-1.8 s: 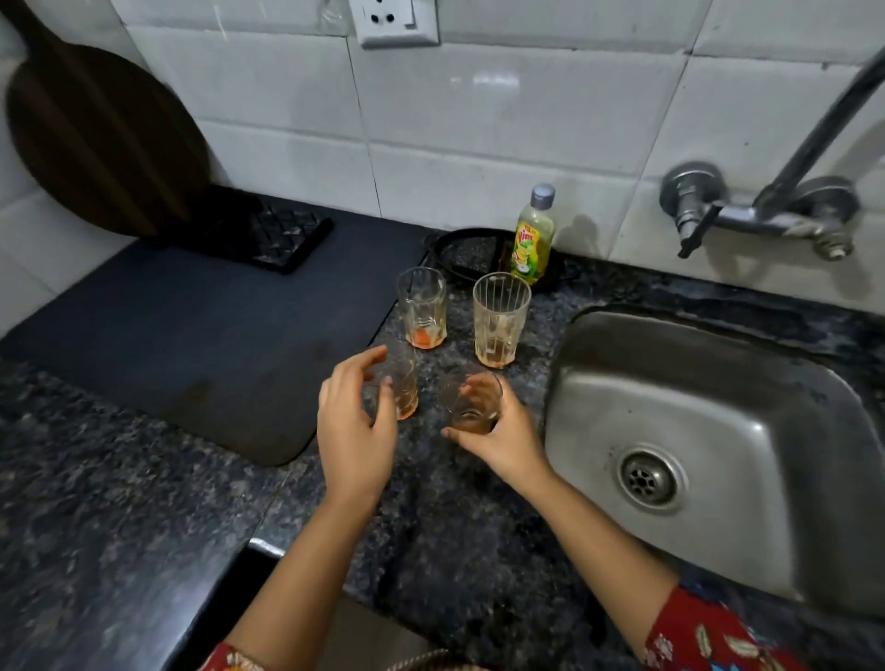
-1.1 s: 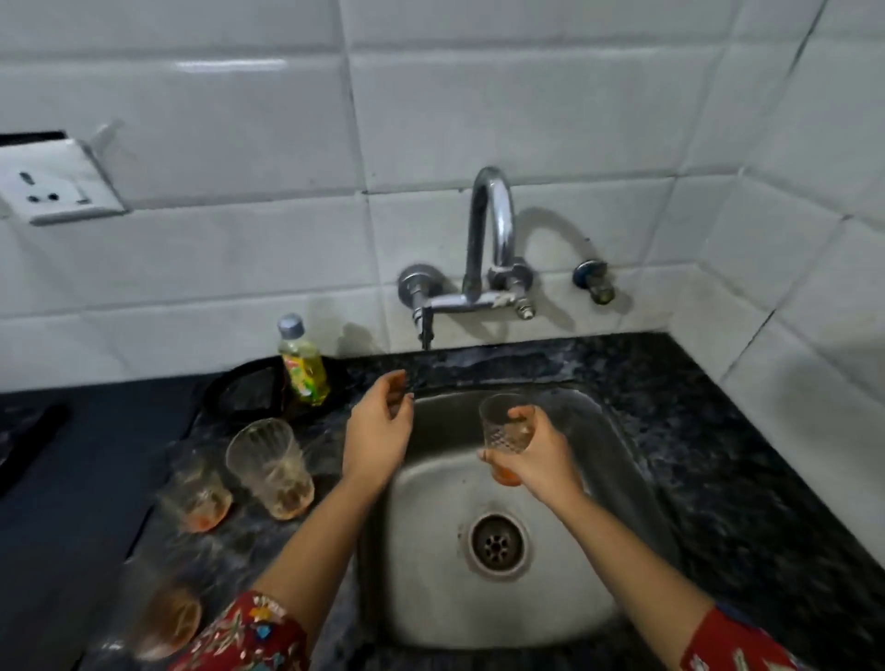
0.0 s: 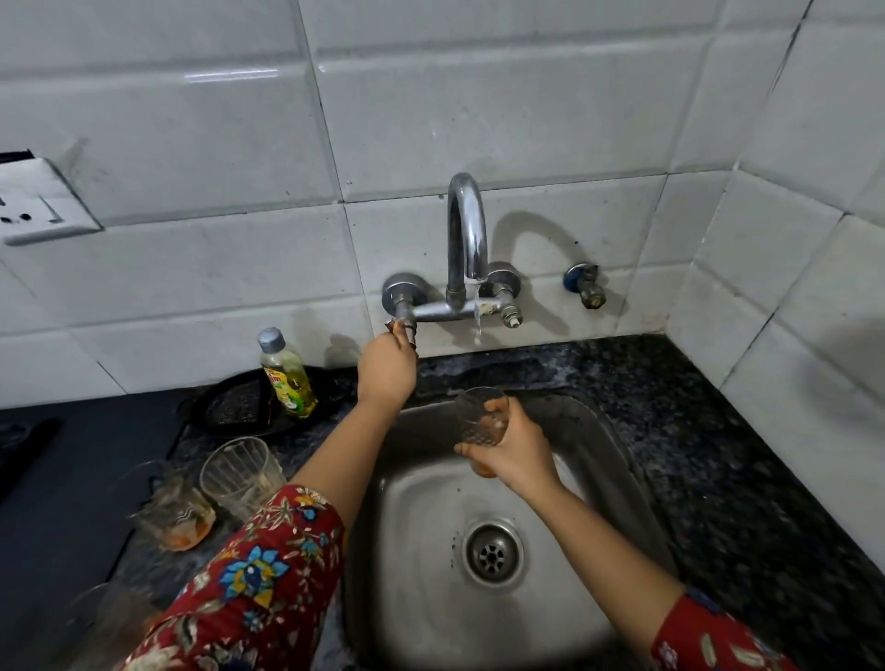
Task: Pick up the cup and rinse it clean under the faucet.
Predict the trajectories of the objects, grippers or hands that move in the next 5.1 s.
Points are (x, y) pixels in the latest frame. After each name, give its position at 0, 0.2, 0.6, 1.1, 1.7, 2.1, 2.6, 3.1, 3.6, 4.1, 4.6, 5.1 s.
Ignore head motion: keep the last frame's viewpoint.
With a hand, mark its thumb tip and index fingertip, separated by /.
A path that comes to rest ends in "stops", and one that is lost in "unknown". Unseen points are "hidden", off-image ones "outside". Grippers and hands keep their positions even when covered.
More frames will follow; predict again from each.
small clear patterned glass: (483, 430) (483, 435) (494, 471) (485, 472) (472, 475) (472, 485) (473, 485) (450, 521) (466, 499) (475, 478) (483, 477) (480, 482)
left hand: (398, 318)/(408, 356) (396, 316)/(413, 360) (479, 452)/(492, 443) (493, 494)/(505, 489) (478, 519)/(495, 466) (474, 519)/(491, 473) (486, 523)/(490, 473) (440, 549)/(446, 501) (455, 538)/(470, 497) (489, 516)/(498, 468) (494, 506)/(497, 465) (485, 514)/(487, 470)
right hand: (453, 447)/(484, 411) (453, 456)/(483, 416) (463, 498)/(483, 448) (477, 505)/(482, 457) (472, 496)/(481, 422) (499, 494)/(482, 503) (490, 515)/(487, 516) (462, 552)/(433, 526) (485, 539)/(447, 520) (493, 499)/(489, 503) (497, 494)/(488, 499) (490, 515)/(478, 525)

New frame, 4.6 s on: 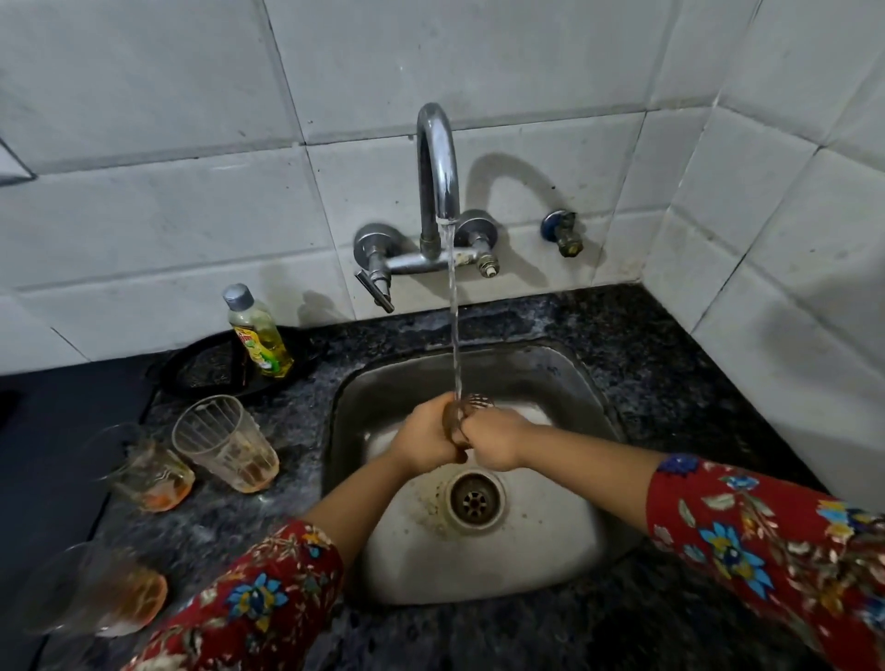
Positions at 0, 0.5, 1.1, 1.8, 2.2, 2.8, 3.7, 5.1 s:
small clear patterned glass: (462, 422) (459, 427) (447, 447) (441, 433) (466, 400) (455, 414) (460, 406) (452, 416)
left hand: (474, 451)/(476, 412) (465, 458)/(467, 418) (451, 491)/(465, 449) (459, 469)/(463, 433) (486, 427)/(479, 394) (473, 438)/(471, 401) (474, 428)/(456, 403) (429, 396)/(471, 399)
right hand: (477, 440)/(468, 445) (470, 459)/(459, 469) (474, 466)/(458, 467) (459, 432)/(447, 425) (468, 395)/(457, 402) (466, 400)/(454, 398) (452, 401)/(443, 410) (464, 405)/(453, 403)

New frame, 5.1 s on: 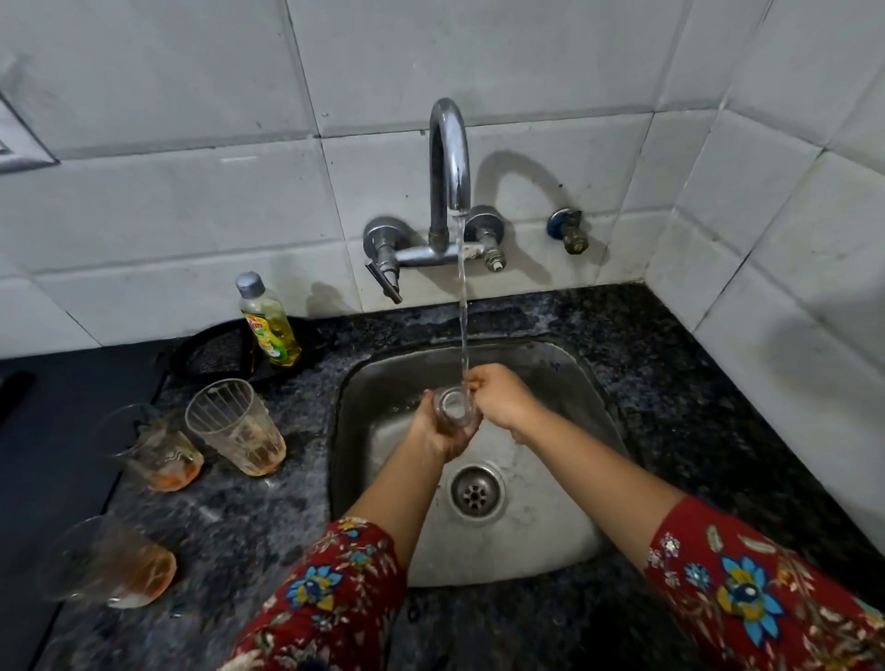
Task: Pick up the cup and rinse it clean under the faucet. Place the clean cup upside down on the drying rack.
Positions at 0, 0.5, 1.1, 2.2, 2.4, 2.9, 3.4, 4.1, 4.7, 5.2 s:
small clear patterned glass: (456, 407) (457, 417) (471, 419) (448, 412) (442, 402) (479, 418) (473, 409) (477, 419) (493, 414) (343, 368)
left hand: (434, 387)/(475, 391) (462, 381)/(481, 404) (496, 410)/(479, 381) (430, 392)/(469, 423) (420, 382)/(459, 407) (446, 373)/(454, 387) (413, 295)/(369, 268) (402, 357)/(391, 338) (427, 407)/(427, 402) (246, 359)/(248, 343)
right hand: (468, 395)/(457, 394) (470, 452)/(474, 426) (454, 450)/(454, 412) (438, 425)/(457, 404) (433, 415)/(454, 397) (447, 446)/(473, 406) (457, 447)/(467, 399) (496, 444)/(479, 398) (519, 409)/(498, 384) (341, 377)/(347, 361)

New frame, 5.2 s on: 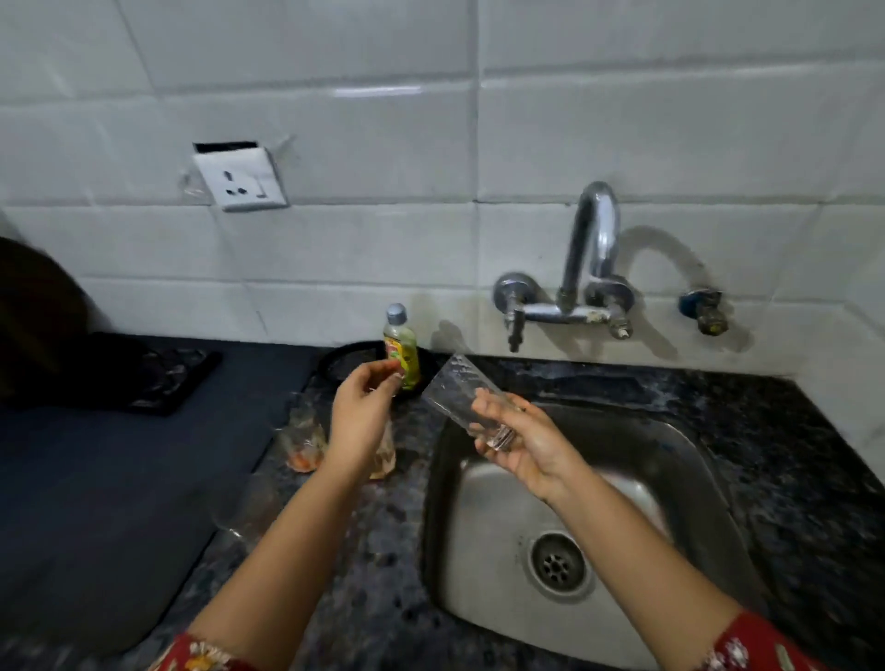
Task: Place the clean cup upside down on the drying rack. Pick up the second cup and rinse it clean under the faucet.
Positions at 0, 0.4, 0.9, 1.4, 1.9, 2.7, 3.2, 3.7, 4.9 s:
small clear patterned glass: (470, 401) (237, 322) (159, 321) (149, 333) (144, 339) (146, 347) (146, 347) (146, 347) hidden
small clear patterned glass: (246, 509) (246, 509) (246, 509) (246, 509) (246, 509) (246, 509) (246, 509) (246, 509) (565, 441)
left hand: (396, 376)/(401, 363) (142, 321)/(146, 312) (29, 360)/(36, 354) (62, 370)/(68, 365) (70, 368)/(74, 362) (125, 295)/(126, 281) (316, 384)/(316, 368) (192, 554)/(188, 535) (487, 369)/(482, 362)
right hand: (471, 408)/(477, 396) (228, 320)/(229, 320) (129, 310)/(172, 310) (122, 336)/(155, 309) (111, 348)/(142, 320) (181, 263)/(174, 261) (368, 371)/(364, 376) (304, 547)/(319, 510) (532, 453)/(569, 423)

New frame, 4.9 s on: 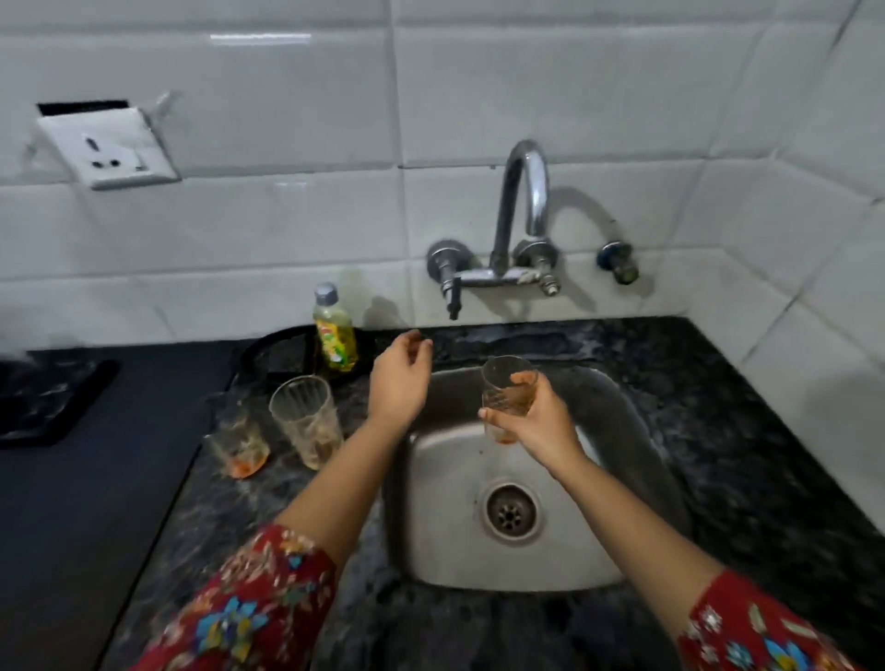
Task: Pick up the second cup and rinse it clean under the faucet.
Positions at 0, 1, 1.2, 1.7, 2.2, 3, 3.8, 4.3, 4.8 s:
small clear patterned glass: (507, 398) (505, 414) (511, 409) (508, 401) (497, 407) (501, 410) (501, 419) (480, 440) (481, 432)
left hand: (425, 340)/(418, 334) (455, 273)/(455, 318) (458, 328)/(445, 323) (495, 456)/(509, 400) (504, 430)/(519, 392) (522, 441)/(526, 396) (512, 454)/(525, 405) (470, 443)/(482, 417) (498, 468)/(494, 425)
right hand: (479, 415)/(508, 381) (481, 429)/(509, 395) (488, 425)/(514, 393) (488, 427)/(509, 383) (528, 411)/(508, 421) (527, 417)/(516, 423) (524, 429)/(517, 430) (498, 454)/(481, 435) (505, 450)/(479, 438)

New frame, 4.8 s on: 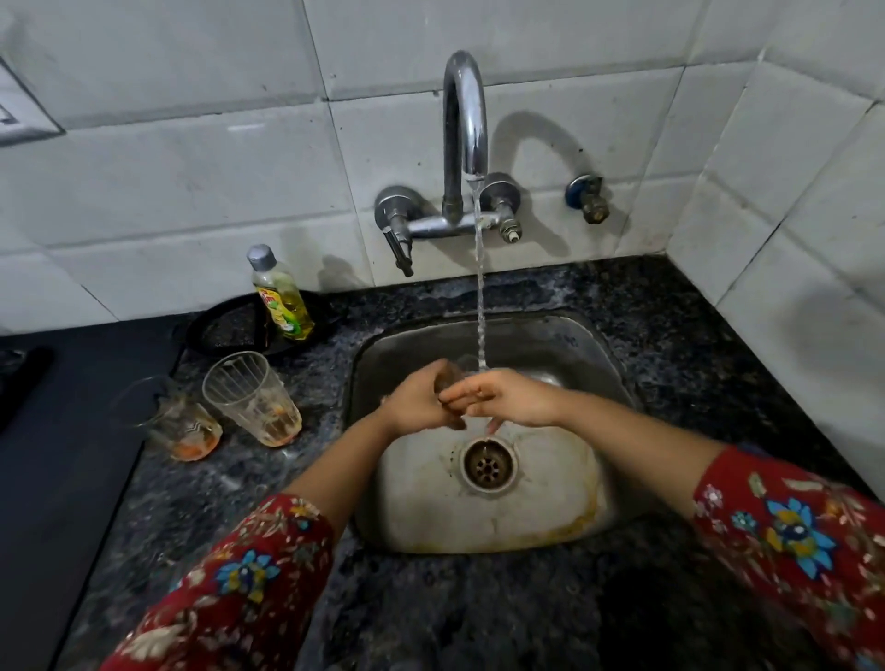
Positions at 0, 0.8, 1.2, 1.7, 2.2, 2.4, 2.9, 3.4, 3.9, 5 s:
small clear patterned glass: (445, 393) (469, 376) (476, 371) (469, 375) (468, 386) (456, 411) (462, 383) (459, 379) (468, 375) (480, 349)
left hand: (463, 429)/(459, 385) (481, 406)/(486, 368) (482, 404)/(484, 367) (486, 394)/(467, 362) (472, 409)/(464, 361) (453, 439)/(439, 404) (487, 405)/(492, 378) (486, 397)/(490, 369) (498, 390)/(500, 366) (505, 357)/(485, 331)
right hand: (468, 411)/(440, 401) (490, 390)/(482, 396) (492, 390)/(480, 405) (485, 402)/(465, 398) (481, 410)/(459, 390) (471, 412)/(450, 405) (485, 350)/(468, 356) (483, 352)/(469, 351) (484, 341)/(475, 355) (476, 338)/(469, 344)

